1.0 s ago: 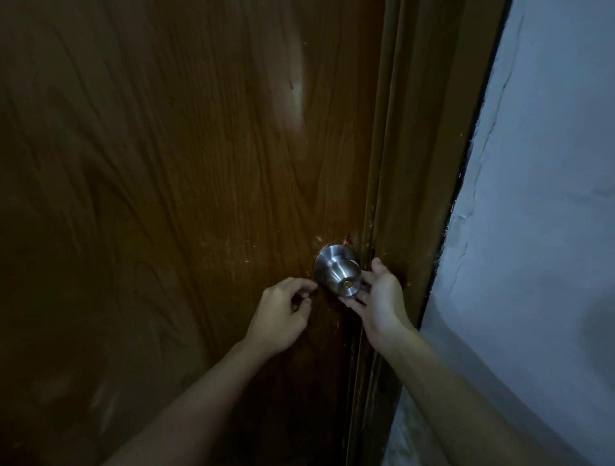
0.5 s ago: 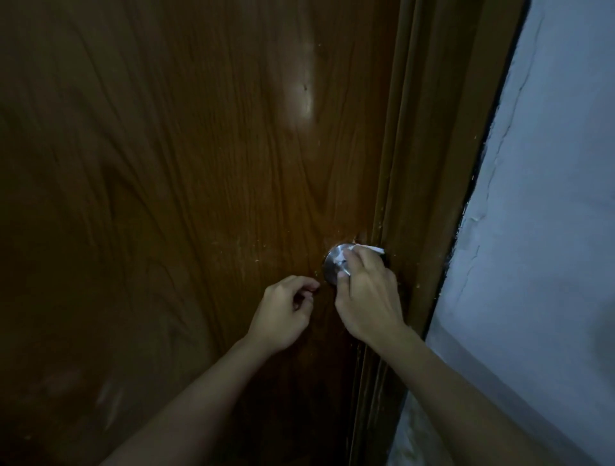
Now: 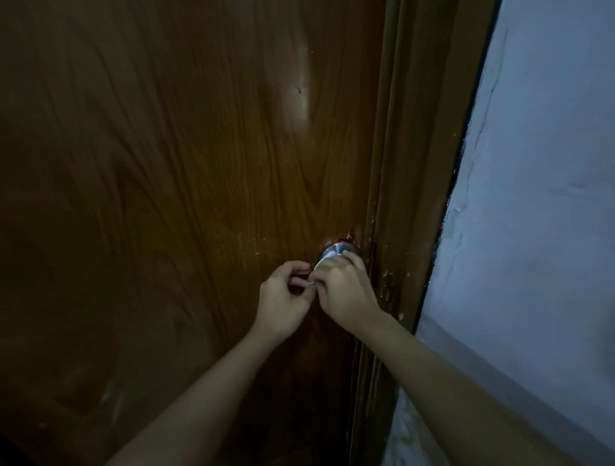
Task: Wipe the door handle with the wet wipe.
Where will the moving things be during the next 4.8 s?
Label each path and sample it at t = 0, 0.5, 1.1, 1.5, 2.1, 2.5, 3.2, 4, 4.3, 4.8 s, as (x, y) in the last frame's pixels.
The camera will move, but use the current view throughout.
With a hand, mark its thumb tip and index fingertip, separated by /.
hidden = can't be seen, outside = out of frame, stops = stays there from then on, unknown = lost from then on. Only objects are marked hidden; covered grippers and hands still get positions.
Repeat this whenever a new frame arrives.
white wet wipe: (312, 282) (325, 287) (345, 320) (355, 314) (346, 270) (349, 300) (350, 292) (353, 293) (342, 292) (294, 276)
left hand: (313, 281)/(310, 261) (313, 263)/(325, 264) (346, 303)/(353, 287) (345, 306)/(352, 299) (324, 252)/(323, 259) (326, 278)/(326, 284) (334, 280)/(333, 285) (327, 268)/(334, 271) (331, 271)/(337, 275) (265, 243)/(279, 251)
right hand: (313, 277)/(306, 276) (337, 269)/(331, 266) (351, 288)/(342, 284) (375, 283)/(365, 284) (366, 260)/(357, 252) (371, 291)/(367, 285) (366, 292)/(365, 276) (375, 264)/(376, 239) (343, 261)/(340, 237) (315, 280)/(334, 250)

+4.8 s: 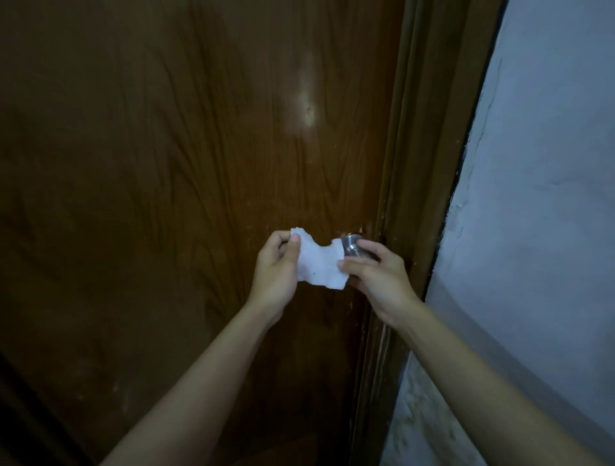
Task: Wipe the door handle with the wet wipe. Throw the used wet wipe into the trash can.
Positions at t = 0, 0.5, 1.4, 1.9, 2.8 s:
white wet wipe: (319, 261) (320, 323) hidden hidden outside
left hand: (295, 231)/(307, 239) (302, 297)/(317, 295) unknown
right hand: (337, 265)/(352, 240) (349, 312)/(329, 306) unknown

